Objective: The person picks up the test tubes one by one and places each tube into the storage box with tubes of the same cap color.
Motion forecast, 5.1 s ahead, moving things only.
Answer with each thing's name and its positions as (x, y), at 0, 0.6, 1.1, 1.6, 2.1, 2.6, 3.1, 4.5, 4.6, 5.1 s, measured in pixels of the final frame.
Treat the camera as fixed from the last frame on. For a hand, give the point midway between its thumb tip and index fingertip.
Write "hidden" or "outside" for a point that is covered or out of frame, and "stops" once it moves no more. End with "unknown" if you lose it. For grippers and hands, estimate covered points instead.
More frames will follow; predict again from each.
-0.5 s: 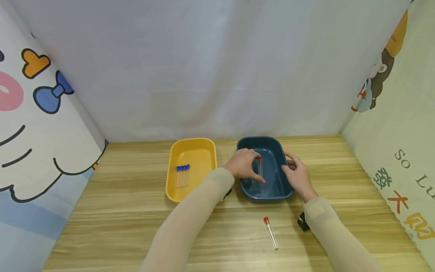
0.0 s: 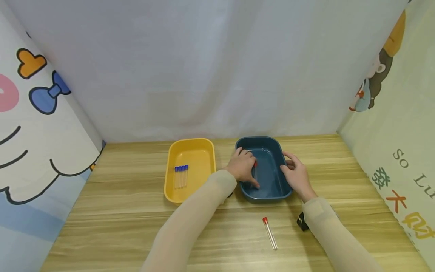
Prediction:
left hand: (252, 174) (254, 168) (257, 165) (259, 168) (264, 179) (266, 197) (266, 209) (270, 227) stops

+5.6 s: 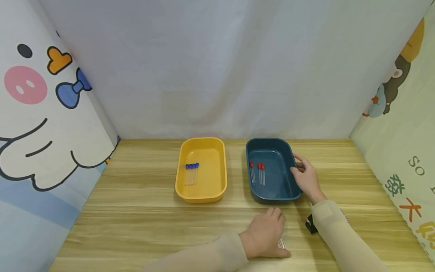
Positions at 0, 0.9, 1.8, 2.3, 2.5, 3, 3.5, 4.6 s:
red-capped test tube: (281, 237) (286, 233) (280, 194) (278, 178) (277, 172) (273, 164) (272, 166) (269, 174)
left hand: (279, 230) (286, 227) (281, 190) (278, 176) (277, 170) (273, 163) (272, 164) (269, 174)

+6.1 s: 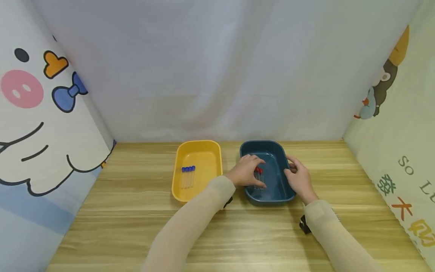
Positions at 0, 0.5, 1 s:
left hand: (260, 172) (254, 162) (240, 151)

